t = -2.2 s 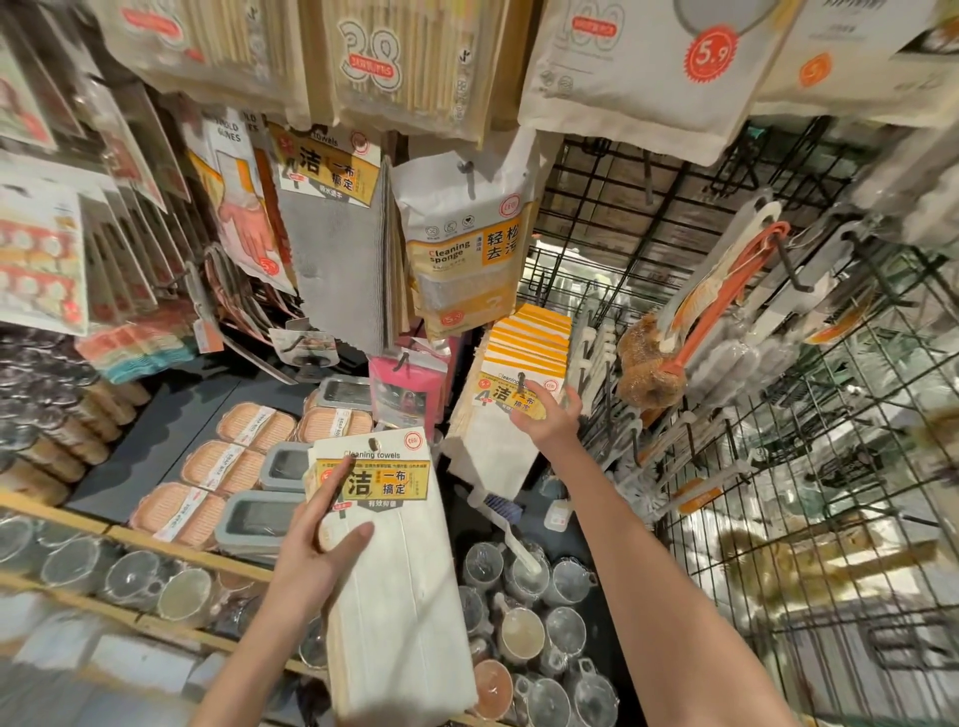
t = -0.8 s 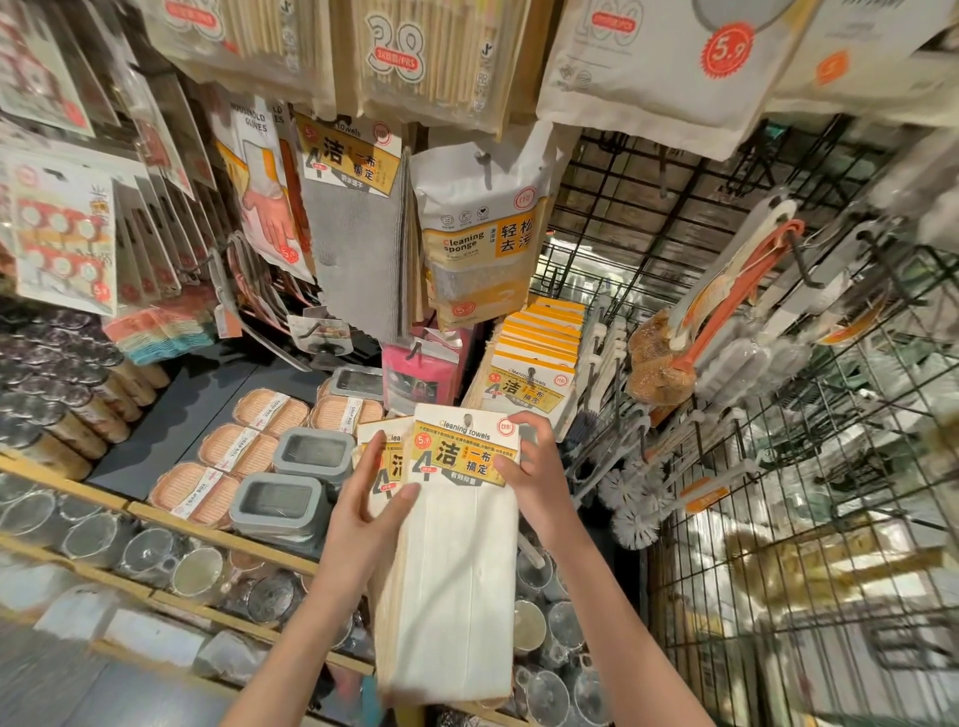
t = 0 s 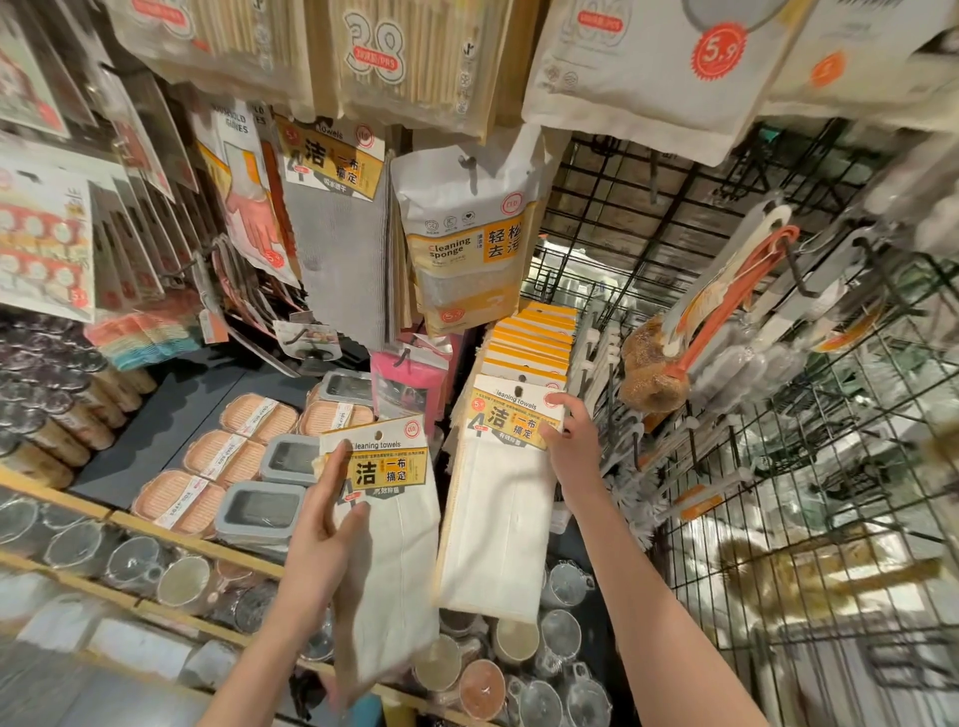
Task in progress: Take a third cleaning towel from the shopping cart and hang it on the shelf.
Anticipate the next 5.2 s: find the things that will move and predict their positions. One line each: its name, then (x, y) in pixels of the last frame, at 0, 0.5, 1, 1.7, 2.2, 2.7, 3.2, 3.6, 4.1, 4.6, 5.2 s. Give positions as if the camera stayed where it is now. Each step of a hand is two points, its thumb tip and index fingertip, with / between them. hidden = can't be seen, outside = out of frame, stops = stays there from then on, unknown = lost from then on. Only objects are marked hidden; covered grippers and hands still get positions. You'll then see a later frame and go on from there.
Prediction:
long white cleaning towel pack: (498, 502) (507, 450) (500, 444) (514, 408) hidden hidden hidden hidden hidden hidden hidden
long white cleaning towel pack: (387, 555) (394, 552) (403, 559) (441, 559) (497, 495) (500, 483) (502, 446) stops
left hand: (367, 504)/(350, 439) (368, 503)/(349, 439) (376, 503)/(356, 437) (417, 498)/(400, 436) (480, 450)/(480, 393) (491, 442)/(502, 400) (482, 423)/(495, 386) (489, 423)/(495, 378) (499, 419)/(504, 360) (492, 439)/(501, 374) (517, 397)/(513, 379)
right hand: (543, 431)/(539, 405) (527, 421)/(522, 392) (508, 421)/(522, 388) (464, 474)/(483, 426) (537, 435)/(534, 415) (544, 428)/(539, 408) (538, 426)/(535, 404) (535, 424)/(531, 396) (524, 427)/(521, 393) (527, 425)/(528, 379) (523, 430)/(527, 379)

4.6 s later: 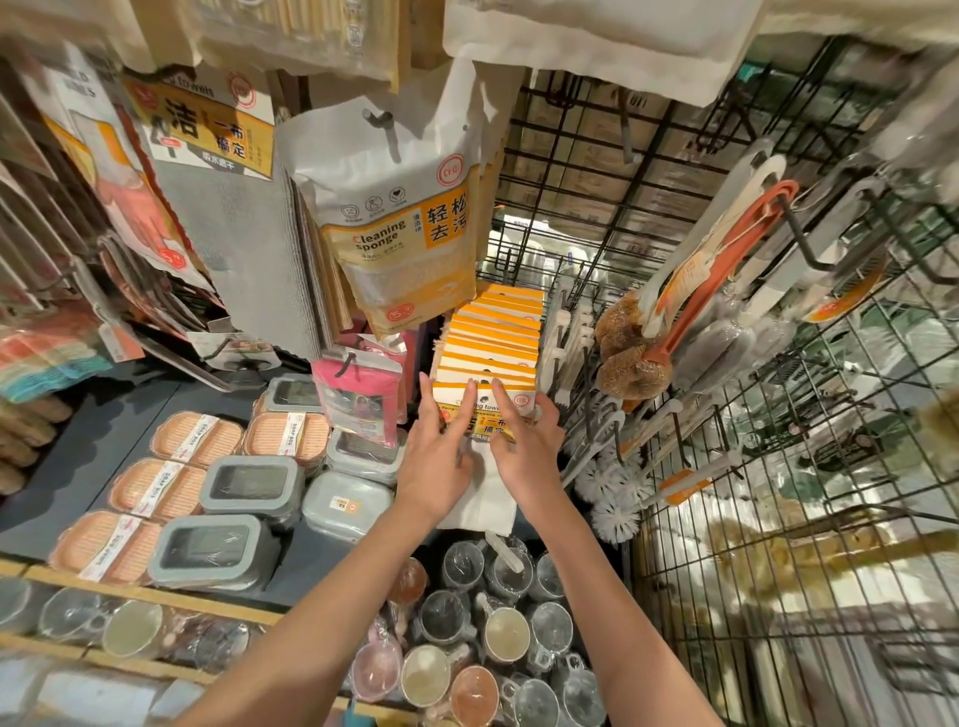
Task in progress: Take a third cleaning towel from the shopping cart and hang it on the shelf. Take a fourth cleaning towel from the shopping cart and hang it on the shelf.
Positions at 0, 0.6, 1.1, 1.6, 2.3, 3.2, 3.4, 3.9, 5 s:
long white cleaning towel pack: (482, 468) (476, 465) (476, 462) (477, 458) (481, 453) (470, 438) (459, 440) (436, 495) hidden
left hand: (458, 449)/(462, 376) (483, 400)/(477, 379) (476, 395)/(474, 381) (485, 391)/(470, 380) (486, 379)/(474, 364) (451, 398)/(455, 353) (432, 428)/(431, 380) (234, 684)/(141, 634) unknown
right hand: (497, 431)/(494, 377) (493, 438)/(492, 380) (491, 435)/(489, 382) (503, 429)/(498, 377) (508, 439)/(497, 386) (519, 447)/(497, 365) (508, 450)/(493, 378) (242, 695)/(218, 599) unknown

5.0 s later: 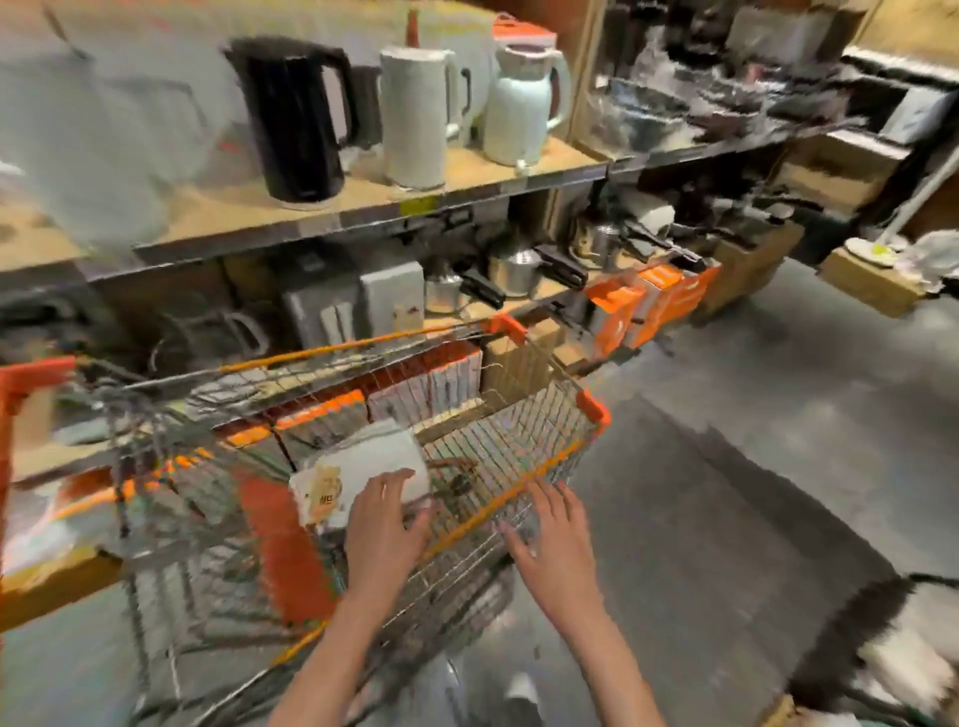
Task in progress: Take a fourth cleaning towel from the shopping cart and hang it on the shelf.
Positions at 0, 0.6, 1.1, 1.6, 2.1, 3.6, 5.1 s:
gray-edged white cleaning towel pack: (360, 474) (360, 474) (358, 474) (371, 488) (376, 485) (378, 483) (348, 418)
left hand: (421, 513)/(411, 477) (352, 476)/(317, 473) (346, 487)/(315, 514) (340, 502)/(307, 536) (348, 501)/(309, 517) (338, 507)/(302, 513) (327, 432)/(284, 408)
right hand: (501, 524)/(527, 481) (402, 442)/(398, 408) (358, 457)/(349, 432) (328, 482)/(311, 454) (331, 489)/(293, 470) (335, 488)/(306, 479) (333, 407)/(313, 377)

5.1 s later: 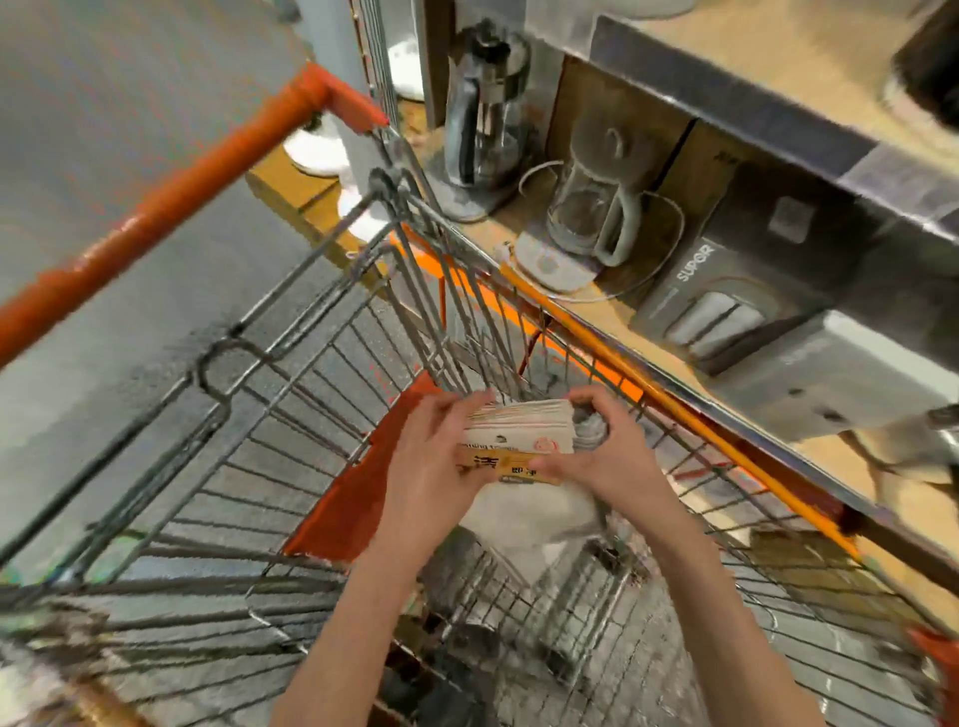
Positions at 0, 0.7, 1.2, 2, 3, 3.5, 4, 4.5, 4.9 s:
gray-edged white cleaning towel pack: (527, 498) (502, 524) (164, 645) hidden hidden hidden hidden hidden hidden
left hand: (497, 471)/(489, 394) (445, 476)/(355, 261) outside unknown
right hand: (526, 468)/(555, 405) (598, 358)/(596, 254) outside/(180, 161) unknown

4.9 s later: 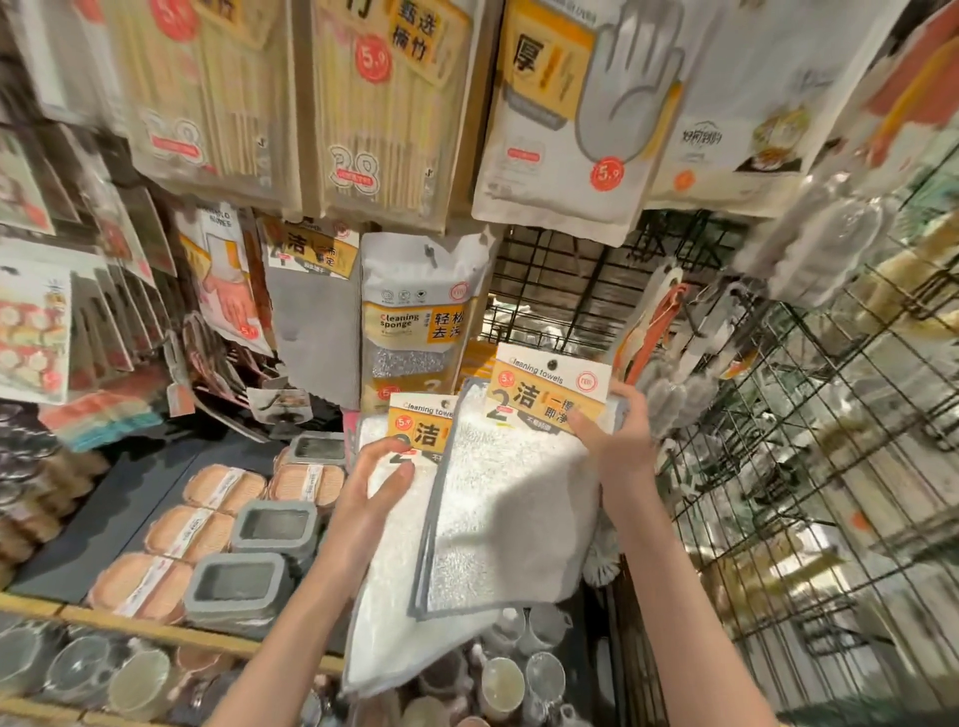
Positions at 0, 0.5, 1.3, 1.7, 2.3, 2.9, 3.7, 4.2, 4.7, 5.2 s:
gray-edged white cleaning towel pack: (517, 487) (540, 396) (540, 374) (541, 346) (562, 322) stops
gray-edged white cleaning towel pack: (397, 555) (432, 519) (428, 519) (431, 513) (446, 531) (475, 587) (487, 606) (503, 578) (540, 512) (555, 411)
gray-edged white cleaning towel pack: hidden hidden hidden hidden hidden hidden hidden (404, 484) (420, 543) (452, 546)
left hand: (411, 463)/(414, 448) (416, 446)/(411, 426) (405, 452)/(408, 432) (401, 456)/(402, 436) (412, 465)/(414, 442) (435, 495)/(439, 462) (452, 497)/(412, 430) (433, 486)/(430, 453) (438, 479)/(423, 442) (434, 453)/(418, 416)
right hand: (570, 409)/(597, 384) (583, 330)/(615, 298) (587, 317)/(597, 294) (584, 296)/(585, 272) (566, 344)/(570, 313) (505, 467)/(528, 426) (544, 466)/(559, 454) (566, 448)/(580, 428) (599, 406)/(623, 381) (605, 324)/(635, 295)

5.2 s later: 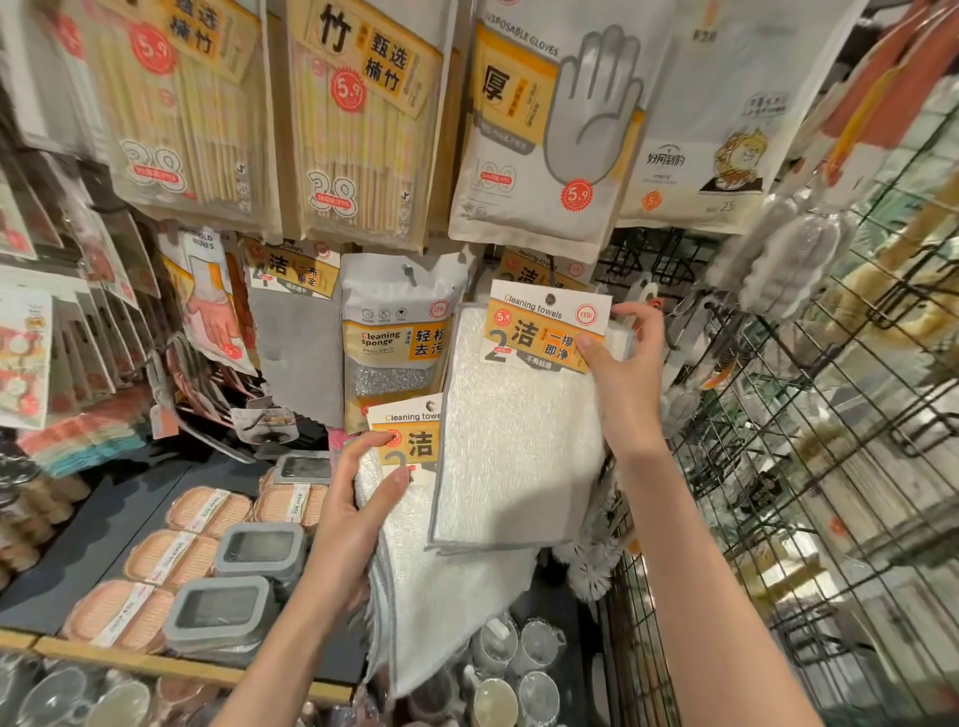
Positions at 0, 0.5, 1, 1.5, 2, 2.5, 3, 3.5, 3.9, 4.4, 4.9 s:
gray-edged white cleaning towel pack: (524, 424) (527, 405) (526, 391) (525, 356) (532, 323) stops
gray-edged white cleaning towel pack: (432, 562) (437, 546) (434, 539) (429, 533) (445, 538) (456, 551) (457, 563) (480, 544) (501, 512) (532, 448) (534, 408)
stack of gray-edged cleaning towels: hidden hidden hidden hidden hidden hidden hidden (387, 542) (402, 557) (430, 541) (435, 524)
left hand: (412, 469)/(398, 432) (412, 465)/(400, 428) (397, 468)/(388, 434) (384, 473)/(377, 442) (398, 479)/(393, 445) (419, 491)/(408, 451) (421, 494)/(402, 443) (418, 482)/(411, 443) (422, 490)/(403, 454) (417, 471)/(403, 439) (415, 458)/(398, 424)
right hand: (580, 338)/(609, 310) (580, 327)/(597, 312) (579, 328)/(572, 310) (581, 324)/(569, 282) (548, 358)/(555, 324) (484, 456)/(488, 416) (480, 473)/(511, 438) (517, 451)/(549, 422) (536, 428)/(562, 393) (582, 362)/(596, 330) (582, 332)/(592, 305)

